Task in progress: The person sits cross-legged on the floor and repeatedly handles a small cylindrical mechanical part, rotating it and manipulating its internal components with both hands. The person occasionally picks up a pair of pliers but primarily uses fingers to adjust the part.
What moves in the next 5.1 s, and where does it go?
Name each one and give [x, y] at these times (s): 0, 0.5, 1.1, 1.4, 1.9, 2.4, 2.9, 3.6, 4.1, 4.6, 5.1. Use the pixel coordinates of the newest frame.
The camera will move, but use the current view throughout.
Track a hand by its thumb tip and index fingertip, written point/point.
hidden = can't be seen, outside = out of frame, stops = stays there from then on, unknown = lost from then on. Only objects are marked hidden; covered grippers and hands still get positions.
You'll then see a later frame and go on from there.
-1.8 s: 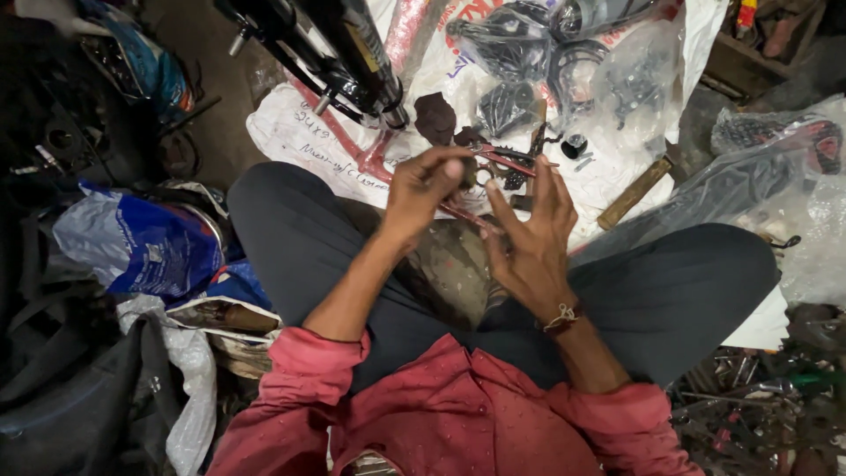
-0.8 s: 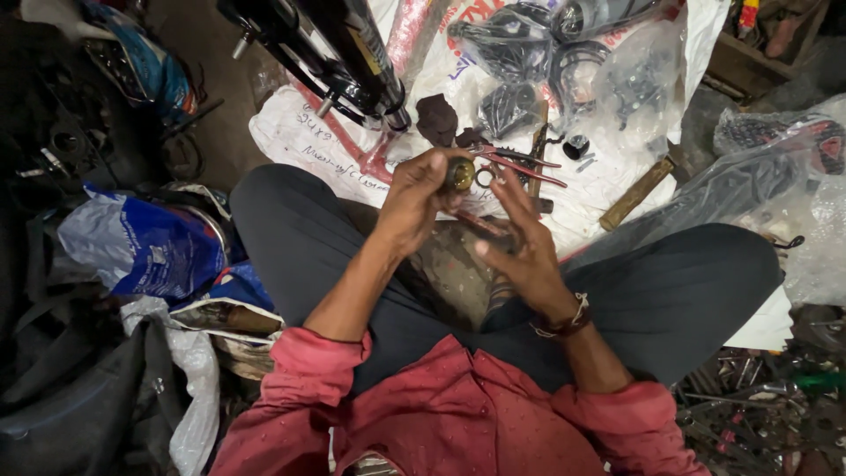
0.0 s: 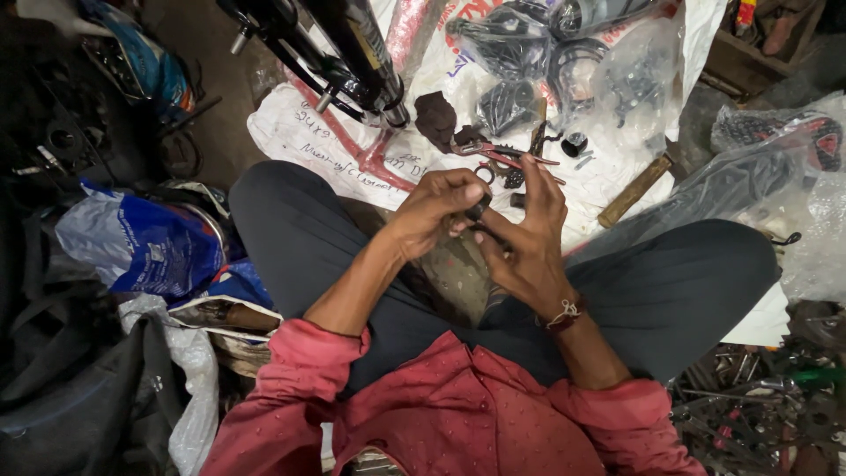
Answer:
small round metal bearing cup: [477, 204] [463, 188] [479, 184] [480, 182] [478, 181] [481, 180] [475, 178] [468, 162] [461, 160] [478, 197] [477, 191]
left hand: [478, 189]/[485, 196] [454, 168]/[468, 178] [463, 182]/[484, 163] [465, 186]/[482, 163] [463, 187]/[479, 164] [468, 192]/[478, 163] [470, 194]/[473, 165] [464, 177]/[461, 145] [450, 170]/[451, 138] [461, 172]/[490, 186] [465, 191]/[485, 170]
right hand: [482, 237]/[482, 211] [494, 235]/[499, 195] [484, 240]/[491, 196] [483, 239]/[489, 193] [487, 240]/[491, 204] [485, 242]/[486, 206] [494, 224]/[486, 182] [477, 236]/[492, 186] [468, 266]/[477, 189] [481, 244]/[487, 196] [469, 256]/[481, 189]

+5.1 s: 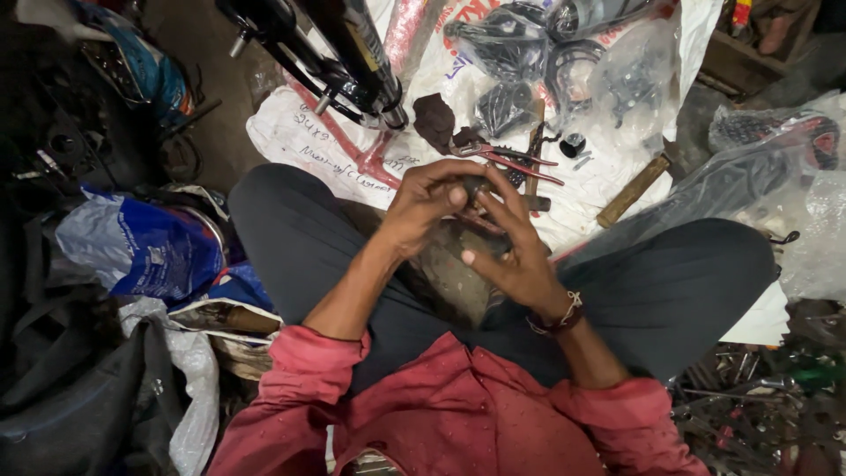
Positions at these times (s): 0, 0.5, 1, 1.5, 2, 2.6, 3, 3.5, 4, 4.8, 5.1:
small round metal bearing cup: [473, 193] [472, 178] [473, 180] [483, 199] [469, 170] [479, 183] [482, 192] [463, 179] [475, 214] [479, 188] [474, 186]
left hand: [461, 194]/[481, 172] [464, 195]/[466, 159] [464, 192]/[469, 161] [471, 204]/[486, 177] [461, 189]/[458, 158] [471, 189]/[479, 161] [466, 182]/[486, 175] [450, 162]/[469, 177] [467, 191]/[485, 209] [467, 207]/[466, 182] [466, 204]/[464, 177]
right hand: [466, 257]/[477, 191] [473, 242]/[509, 174] [481, 235]/[480, 187] [483, 244]/[486, 197] [479, 256]/[485, 188] [470, 249]/[514, 168] [461, 250]/[503, 173] [482, 232]/[486, 197] [478, 248]/[475, 213] [474, 236]/[499, 180] [471, 238]/[481, 186]

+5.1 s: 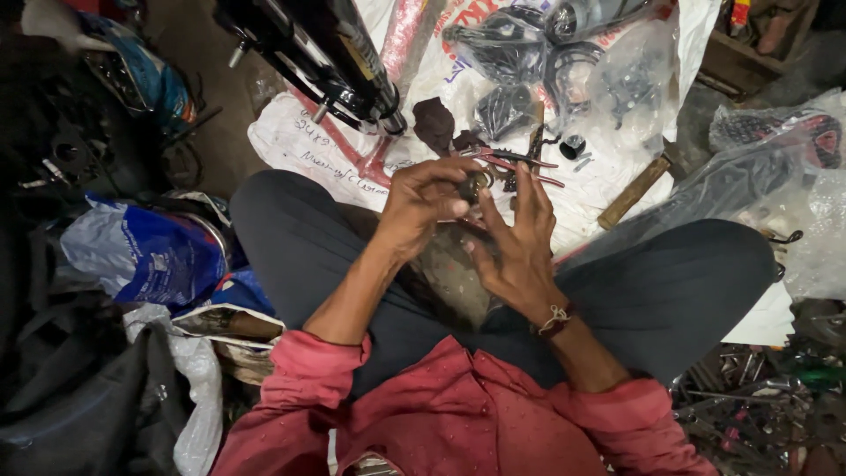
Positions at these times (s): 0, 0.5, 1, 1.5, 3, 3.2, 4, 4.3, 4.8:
small round metal bearing cup: [473, 188] [480, 199] [465, 178] [481, 198] [475, 188] [463, 175] [451, 169] [474, 179] [465, 173]
left hand: [465, 206]/[463, 179] [467, 217]/[469, 194] [451, 176]/[462, 158] [468, 192]/[489, 185] [463, 177]/[485, 180] [452, 171]/[468, 162] [456, 168]/[451, 143] [471, 197]/[465, 162] [458, 186]/[460, 154]
right hand: [471, 239]/[480, 188] [476, 241]/[481, 199] [491, 241]/[514, 178] [487, 236]/[486, 199] [460, 264]/[500, 180] [450, 275]/[474, 196] [464, 257]/[466, 201] [509, 252]/[497, 174] [496, 256]/[491, 191]

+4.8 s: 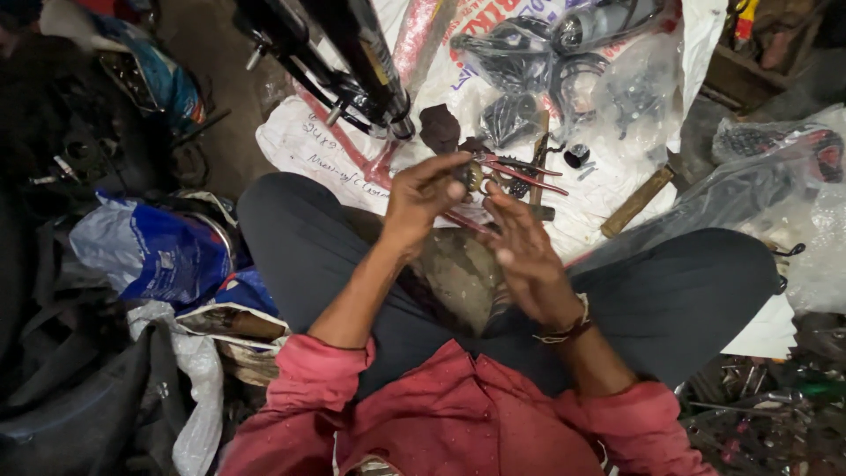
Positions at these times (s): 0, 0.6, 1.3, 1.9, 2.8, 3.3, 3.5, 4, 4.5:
small round metal bearing cup: [471, 176] [468, 188] [486, 201] [492, 194] [485, 182] [473, 181] [470, 181] [494, 170] [473, 254]
left hand: [463, 188]/[466, 157] [453, 168]/[484, 178] [481, 215]/[492, 179] [485, 212]/[486, 180] [477, 201]/[470, 168] [474, 202]/[464, 152] [475, 202]/[470, 147] [493, 175]/[501, 151] [474, 234]/[492, 204]
right hand: [500, 259]/[496, 194] [485, 248]/[503, 190] [473, 264]/[486, 194] [470, 251]/[514, 173] [571, 221]/[514, 179] [608, 202]/[578, 171] [661, 200]/[633, 166] [744, 219]/[723, 183] [715, 253]/[704, 216]

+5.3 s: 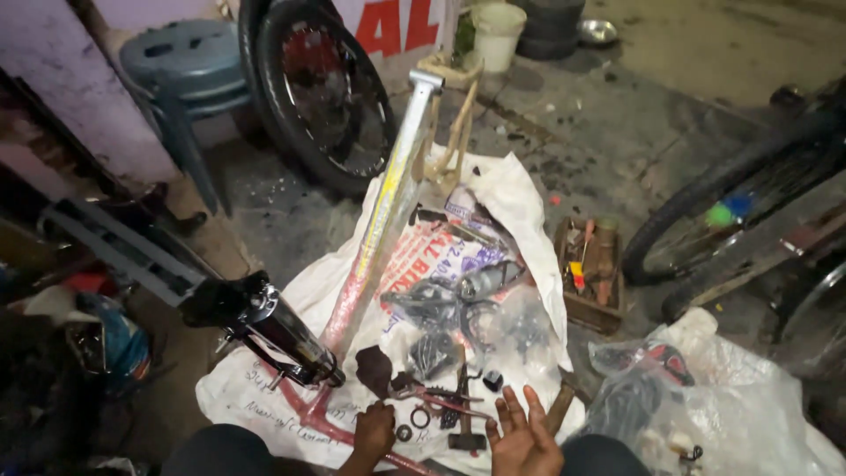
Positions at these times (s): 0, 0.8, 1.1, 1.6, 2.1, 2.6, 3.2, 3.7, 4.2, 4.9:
small round metal bearing cup: hidden [433, 362] [425, 297] [476, 267] stops
left hand: [404, 409]/[405, 397] [436, 361]/[434, 359] [415, 300]/[426, 280] [461, 265]/[473, 248] [470, 265]/[479, 248] [461, 250]/[475, 258] [473, 273]/[480, 245] [464, 257]/[482, 250] [470, 268]/[479, 243] [467, 257]/[484, 255]
right hand: [538, 414]/[526, 387] [517, 344]/[510, 321] [473, 288]/[476, 270] [496, 272]/[513, 229] [488, 268]/[511, 223] [487, 270]/[508, 222] [497, 263]/[519, 219] [487, 269]/[509, 220] [497, 264]/[517, 219] [492, 267]/[510, 221]

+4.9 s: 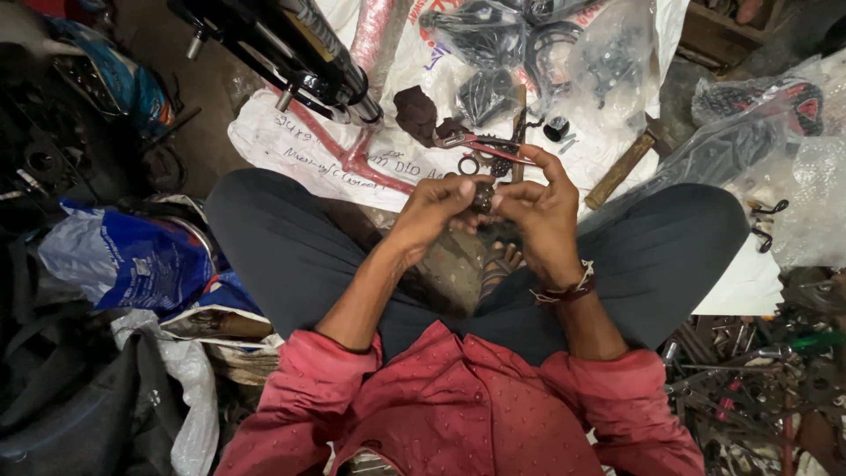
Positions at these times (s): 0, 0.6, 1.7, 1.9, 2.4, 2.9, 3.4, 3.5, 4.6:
small round metal bearing cup: [481, 198] [480, 200] [461, 173] [459, 167] [447, 164] [440, 155] [452, 167] stops
left hand: [471, 185]/[490, 185] [467, 179]/[486, 199] [458, 199]/[461, 173] [457, 188]/[454, 157] [442, 184]/[434, 154] [431, 162]/[435, 137] [441, 179]/[454, 145] [433, 170]/[458, 150] [428, 168]/[449, 149]
right hand: [498, 197]/[520, 147] [497, 199]/[522, 146] [475, 237]/[465, 184] [499, 217]/[491, 172] [468, 241]/[460, 173] [480, 219]/[479, 175] [488, 214]/[497, 156] [480, 215]/[486, 160] [489, 220]/[490, 165]

